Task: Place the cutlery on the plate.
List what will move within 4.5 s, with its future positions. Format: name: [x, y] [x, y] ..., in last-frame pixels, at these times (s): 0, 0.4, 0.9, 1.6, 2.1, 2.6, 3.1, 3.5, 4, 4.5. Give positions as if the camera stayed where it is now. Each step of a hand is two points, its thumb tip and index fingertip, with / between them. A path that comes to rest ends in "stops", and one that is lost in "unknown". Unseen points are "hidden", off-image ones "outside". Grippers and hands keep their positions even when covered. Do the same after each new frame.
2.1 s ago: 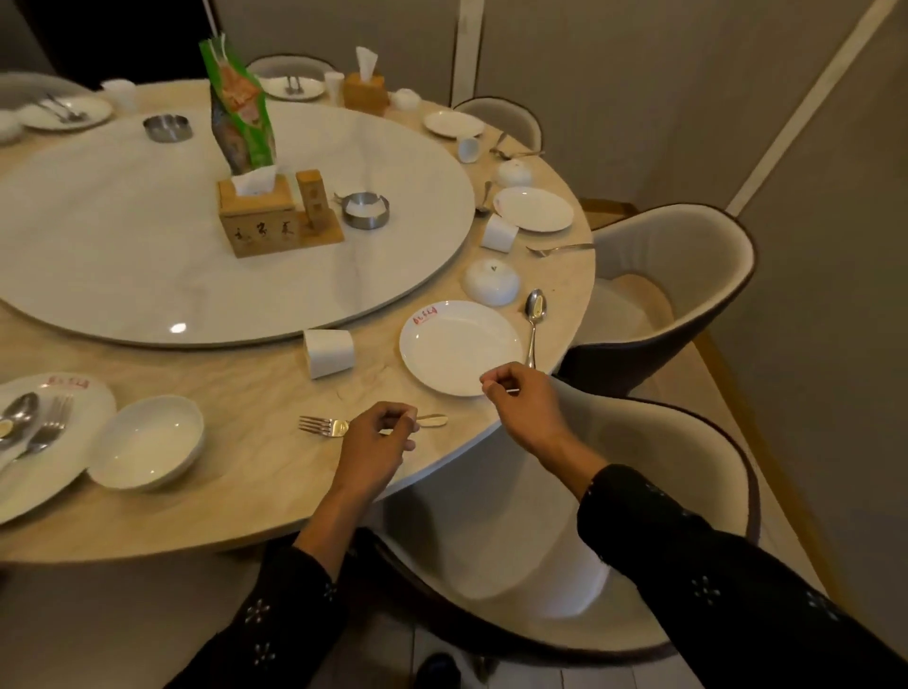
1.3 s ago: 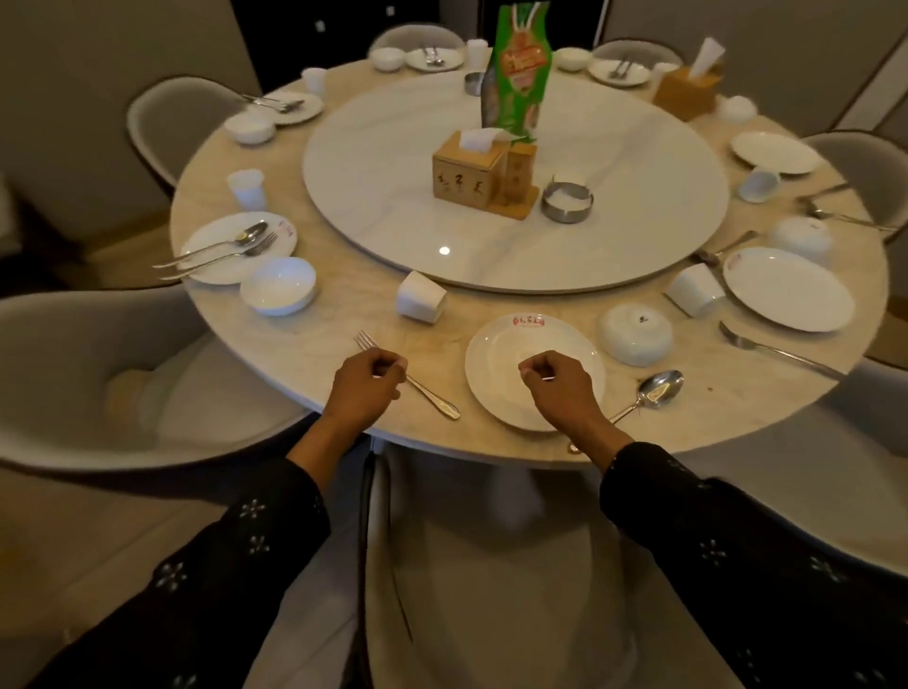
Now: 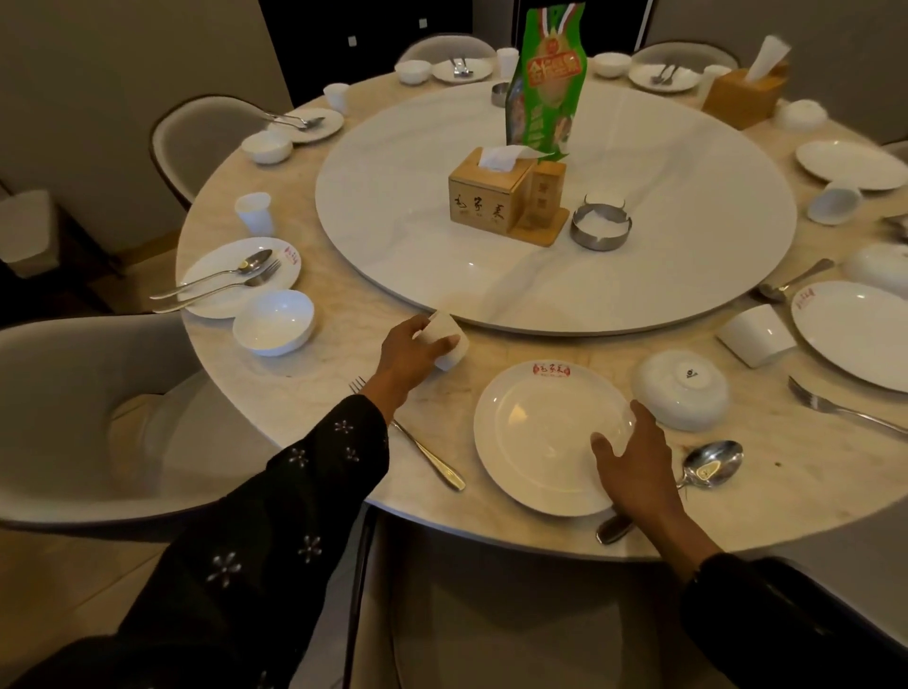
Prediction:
small white cup: [445, 340] [463, 354] [453, 358] [446, 370] stops
metal fork: [409, 436] [409, 436] [409, 436] [409, 436] [405, 431] [393, 435] [423, 489] [520, 485] [510, 478] [544, 459]
metal spoon: [678, 484] [678, 484] [678, 484] [678, 484] [678, 484] [678, 484] [672, 490] [668, 486] [675, 481] [580, 467]
left hand: [455, 336]/[438, 331] [460, 381]/[461, 340] [447, 385]/[462, 325] [431, 400]/[404, 335] [425, 438]/[387, 422] [393, 466]/[381, 454] [427, 509]/[430, 507] [528, 503]/[522, 488] [516, 492]/[518, 484] [549, 468]/[546, 468]
right hand: [593, 434]/[633, 400] [595, 433]/[633, 403] [594, 433]/[631, 404] [603, 437]/[631, 405] [614, 462]/[644, 427] [624, 478]/[650, 440] [673, 501]/[671, 500] [641, 489]/[657, 503] [673, 490]/[669, 502] [575, 469]/[580, 486]

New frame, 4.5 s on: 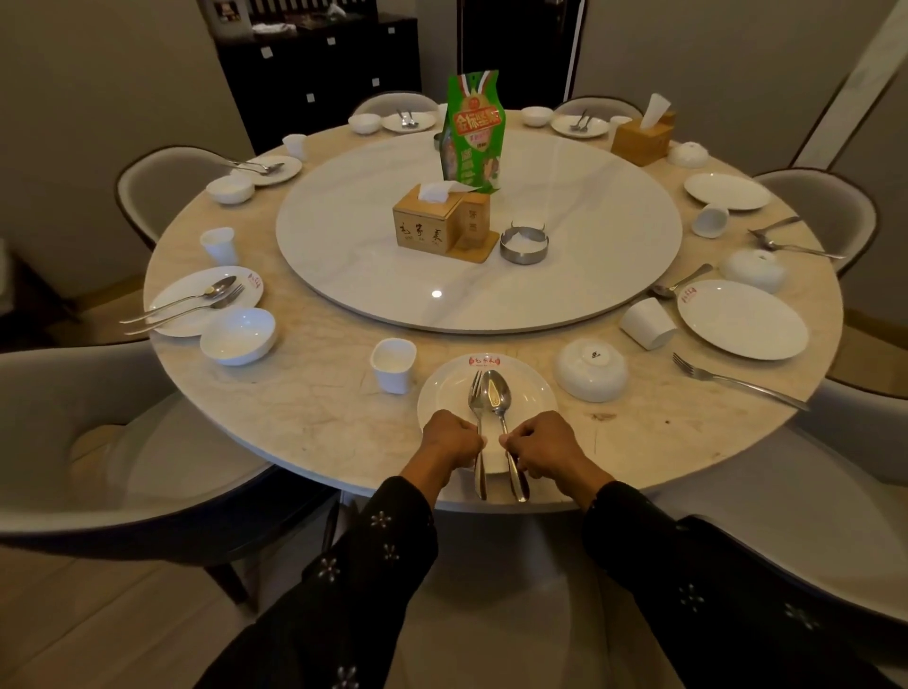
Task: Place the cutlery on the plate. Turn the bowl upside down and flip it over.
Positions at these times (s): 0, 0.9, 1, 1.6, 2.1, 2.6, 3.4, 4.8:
white bowl: [592, 369] [592, 369] [592, 369] [592, 369] [593, 369] [597, 374] [609, 390] [601, 398]
left hand: [482, 438]/[480, 438] [423, 415]/[401, 399] [429, 425]/[411, 405] [435, 398]/[422, 382] [587, 341]/[570, 328] [592, 333]/[572, 335] [579, 367]/[586, 365] [435, 432]/[424, 410]
right hand: [502, 434]/[508, 449] [541, 415]/[560, 396] [544, 425]/[561, 401] [569, 402]/[578, 390] [616, 355]/[628, 356] [629, 342]/[611, 365] [665, 359]/[655, 349] [637, 407]/[642, 400]

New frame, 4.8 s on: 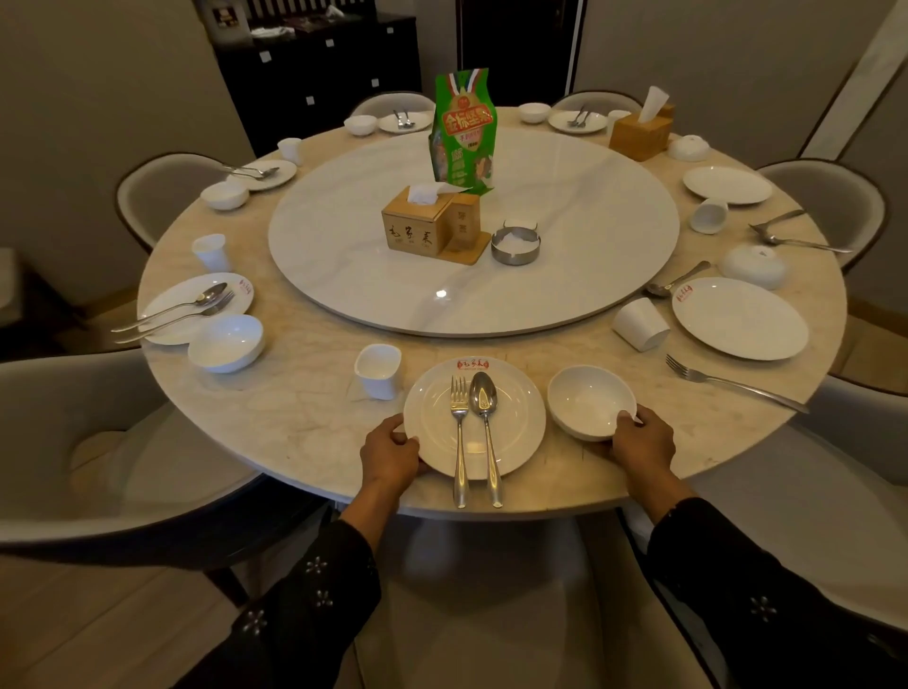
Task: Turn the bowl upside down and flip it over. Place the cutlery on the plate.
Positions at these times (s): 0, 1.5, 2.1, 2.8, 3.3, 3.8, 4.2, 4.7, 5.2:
left hand: [419, 439]/[409, 416] [390, 400]/[382, 330] [390, 407]/[376, 338] [437, 433]/[421, 400] [571, 584]/[563, 554] outside outside [762, 387]/[762, 388] [745, 367]/[726, 384]
right hand: [626, 412]/[632, 403] [535, 445]/[528, 454] [534, 439]/[529, 447] [606, 416]/[604, 416] [690, 561]/[679, 571] outside outside [872, 347]/[863, 350] [800, 320]/[792, 325]

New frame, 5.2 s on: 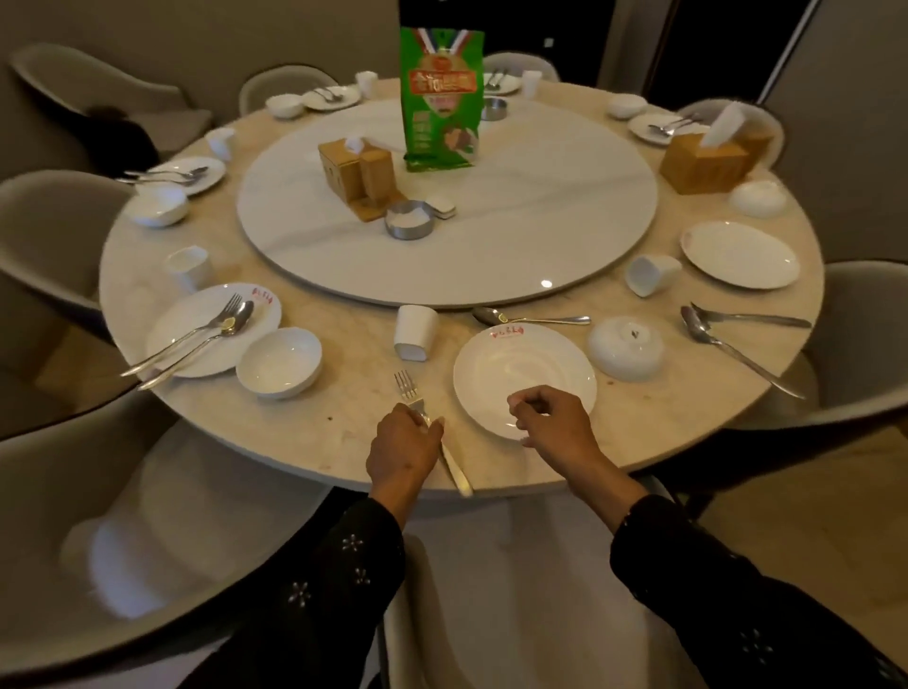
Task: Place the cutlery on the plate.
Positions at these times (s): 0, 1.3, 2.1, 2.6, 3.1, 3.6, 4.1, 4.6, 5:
metal fork: [433, 432] [469, 384] [518, 408] stops
metal spoon: [529, 318] [526, 302] [554, 402] [546, 404] stops
small white cup: [414, 332] [414, 332] [414, 332] [414, 332] [418, 325] [419, 327] [425, 329] [422, 350] [428, 352]
left hand: [443, 415]/[423, 422] [473, 367]/[468, 371] [527, 399]/[522, 401] [527, 394]/[520, 402] [441, 340]/[423, 338] [445, 335]/[411, 301] [438, 347]/[416, 305] [423, 375]/[423, 324] [427, 378]/[427, 326]
right hand: [513, 397]/[509, 400] [546, 306]/[544, 307] [545, 405]/[551, 393] [539, 403]/[544, 397] [583, 379]/[594, 371] [589, 392]/[586, 391] stops

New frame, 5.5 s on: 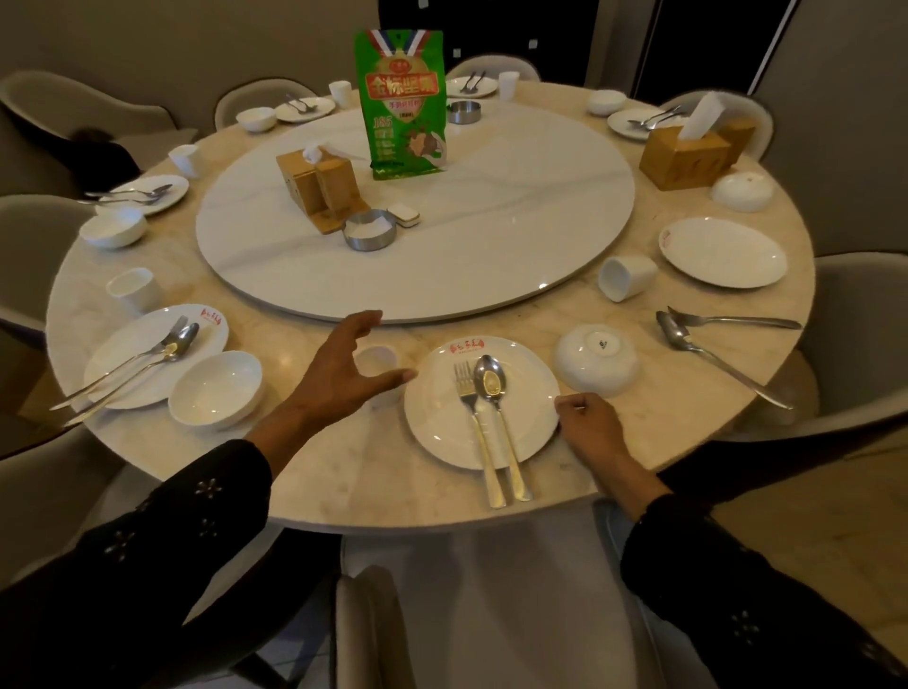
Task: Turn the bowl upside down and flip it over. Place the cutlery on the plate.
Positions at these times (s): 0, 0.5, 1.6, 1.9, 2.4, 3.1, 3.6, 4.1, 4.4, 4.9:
white bowl: [596, 358] [596, 358] [625, 362] [607, 367] [605, 359] [593, 357] stops
left hand: [414, 374]/[381, 311] [604, 337]/[557, 312] [580, 338]/[563, 341] [585, 357]/[556, 340] [598, 385]/[588, 384] [587, 384]/[588, 383] [626, 362]/[618, 374] [874, 308]/[854, 324] [898, 358]/[874, 372] [824, 373]/[805, 387]
right hand: [560, 396]/[558, 404] [636, 343]/[640, 334] [638, 350]/[642, 342] [643, 346]/[639, 332] [650, 341]/[634, 326] [621, 339]/[620, 327] [718, 328]/[711, 317] outside outside [897, 340]/[881, 339]

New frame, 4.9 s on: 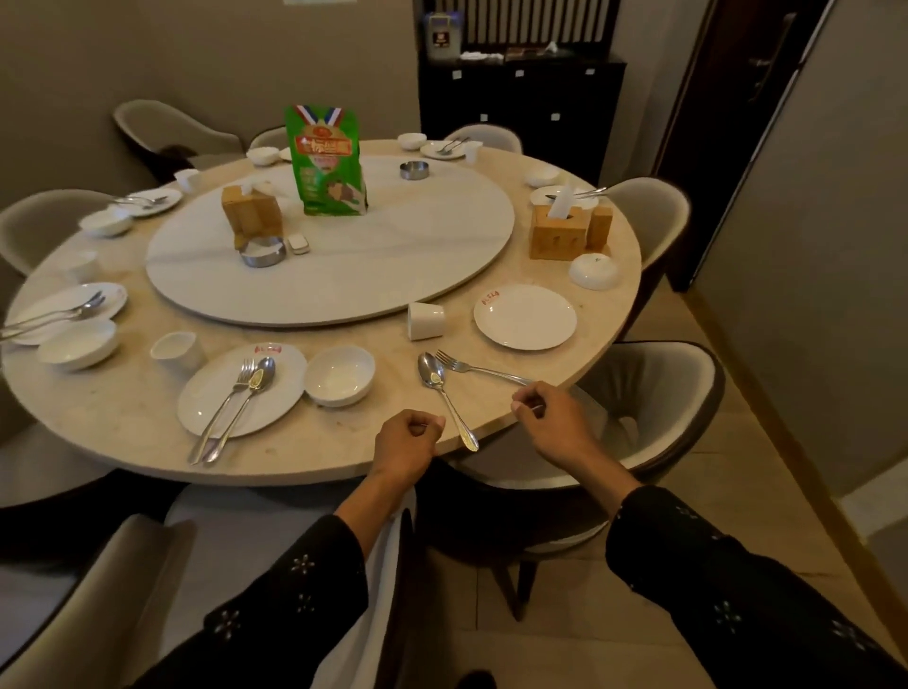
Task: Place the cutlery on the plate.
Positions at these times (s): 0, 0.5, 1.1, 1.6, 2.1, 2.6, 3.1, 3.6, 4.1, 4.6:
metal spoon: [447, 401] [447, 401] [452, 394] [543, 321] [540, 334] stops
metal fork: [487, 371] [479, 369] [493, 369] [561, 309] [557, 314] [543, 327] stops
left hand: [445, 413]/[439, 423] [455, 386]/[429, 385] [455, 387]/[453, 391] [545, 319]/[547, 319] [549, 326]/[533, 336] [545, 331]/[533, 338] [540, 329]/[537, 333] [515, 342]/[495, 339] [543, 316]/[530, 315] [540, 311]/[529, 313]
right hand: [515, 400]/[514, 398] [484, 365]/[484, 350] [487, 363]/[500, 367] [555, 300]/[561, 305] [554, 303]/[559, 310] [540, 315]/[540, 317] [541, 311]/[540, 311] [560, 300]/[547, 291] [547, 309]/[537, 302] [544, 316]/[541, 312]

